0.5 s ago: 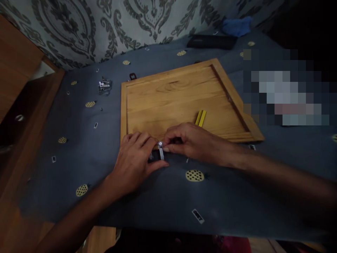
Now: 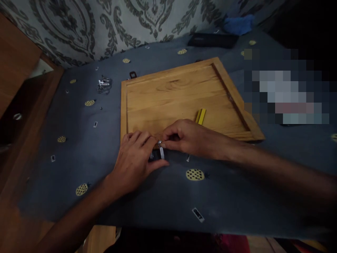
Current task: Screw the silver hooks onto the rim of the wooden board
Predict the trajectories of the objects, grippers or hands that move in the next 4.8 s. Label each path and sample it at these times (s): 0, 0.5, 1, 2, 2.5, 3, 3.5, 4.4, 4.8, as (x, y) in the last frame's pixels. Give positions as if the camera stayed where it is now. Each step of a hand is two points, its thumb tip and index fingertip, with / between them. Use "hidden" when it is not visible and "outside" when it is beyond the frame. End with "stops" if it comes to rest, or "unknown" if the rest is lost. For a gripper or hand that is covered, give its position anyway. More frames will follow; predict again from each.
yellow and black screwdriver: (201, 117) (201, 117) (201, 117) (201, 117) (199, 124) (197, 122) (202, 111) (182, 124) (182, 125)
right hand: (161, 145)/(170, 152) (162, 140)/(177, 151) (178, 143)/(166, 142) (174, 148)/(162, 148) (193, 119)/(197, 105) (194, 122)/(196, 98) (195, 100)/(204, 111) (171, 120)/(181, 124) (170, 123)/(183, 128)

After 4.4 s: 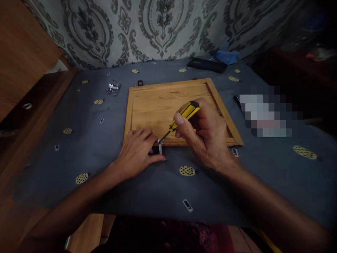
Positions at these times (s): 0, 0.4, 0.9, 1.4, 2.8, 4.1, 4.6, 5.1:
yellow and black screwdriver: (182, 118) (182, 119) (174, 123) (178, 118) (192, 113) (183, 118) (179, 120) (178, 120)
right hand: (173, 116)/(181, 120) (173, 118)/(182, 123) (164, 125)/(176, 130) (162, 122)/(168, 125) (169, 118)/(190, 121) (166, 123)/(176, 129) (165, 127)/(167, 130) (165, 127)/(163, 123)

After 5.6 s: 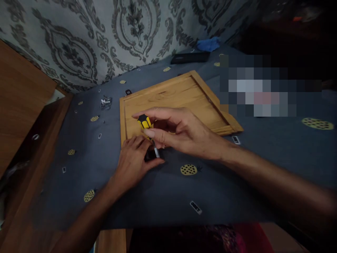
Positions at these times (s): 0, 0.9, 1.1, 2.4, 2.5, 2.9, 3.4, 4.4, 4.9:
yellow and black screwdriver: (146, 126) (156, 119) (156, 119) (148, 127) (150, 128) (150, 126) (153, 125) (152, 130) (150, 130)
right hand: (143, 135)/(139, 130) (143, 129)/(157, 120) (144, 126)/(158, 122) (142, 136)/(150, 137) (141, 137)/(153, 135) (143, 134)/(142, 130) (146, 131)/(145, 130) (143, 136)/(147, 135) (146, 134)/(147, 131)

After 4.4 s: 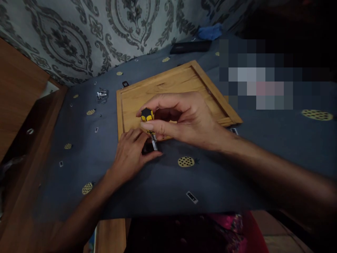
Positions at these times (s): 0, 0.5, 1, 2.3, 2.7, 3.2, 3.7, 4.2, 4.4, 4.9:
yellow and black screwdriver: (148, 119) (146, 119) (167, 98) (152, 116) (152, 116) (147, 119) (147, 118) (165, 104) (160, 107) (154, 114)
right hand: (139, 125)/(144, 125) (142, 124)/(143, 121) (147, 101)/(173, 100) (142, 122)/(155, 119) (142, 122)/(155, 119) (139, 127)/(154, 128) (141, 126)/(147, 125) (146, 109)/(171, 116) (146, 112)/(170, 117) (142, 119)/(163, 122)

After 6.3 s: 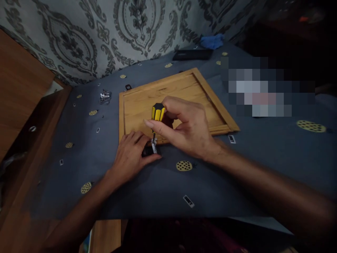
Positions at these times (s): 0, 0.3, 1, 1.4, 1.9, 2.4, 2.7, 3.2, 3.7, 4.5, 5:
yellow and black screwdriver: (157, 116) (155, 119) (153, 124) (155, 126) (159, 120) (156, 122) (155, 122) (151, 125) (156, 125) (154, 124) (151, 125)
right hand: (143, 123)/(167, 127) (143, 124)/(162, 130) (144, 131)/(157, 134) (140, 130)/(167, 135) (146, 123)/(170, 131) (144, 126)/(164, 132) (145, 128)/(158, 131) (144, 134)/(151, 138) (140, 132)/(165, 134) (144, 128)/(160, 132) (144, 134)/(160, 138)

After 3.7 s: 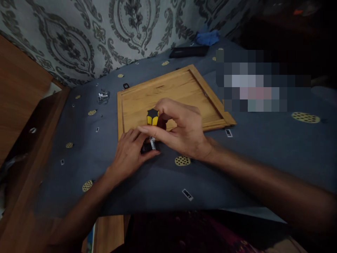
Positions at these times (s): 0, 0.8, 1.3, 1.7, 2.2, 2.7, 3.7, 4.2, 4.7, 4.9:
yellow and black screwdriver: (153, 120) (151, 119) (148, 121) (149, 122) (154, 116) (151, 120) (146, 121) (145, 123) (146, 125) (147, 122)
right hand: (137, 127)/(161, 128) (141, 123)/(156, 127) (141, 130)/(157, 132) (137, 126)/(158, 128) (141, 120)/(163, 126) (141, 125)/(159, 129) (140, 127)/(155, 131) (138, 128)/(158, 130) (140, 130)/(151, 134) (140, 128)/(151, 131)

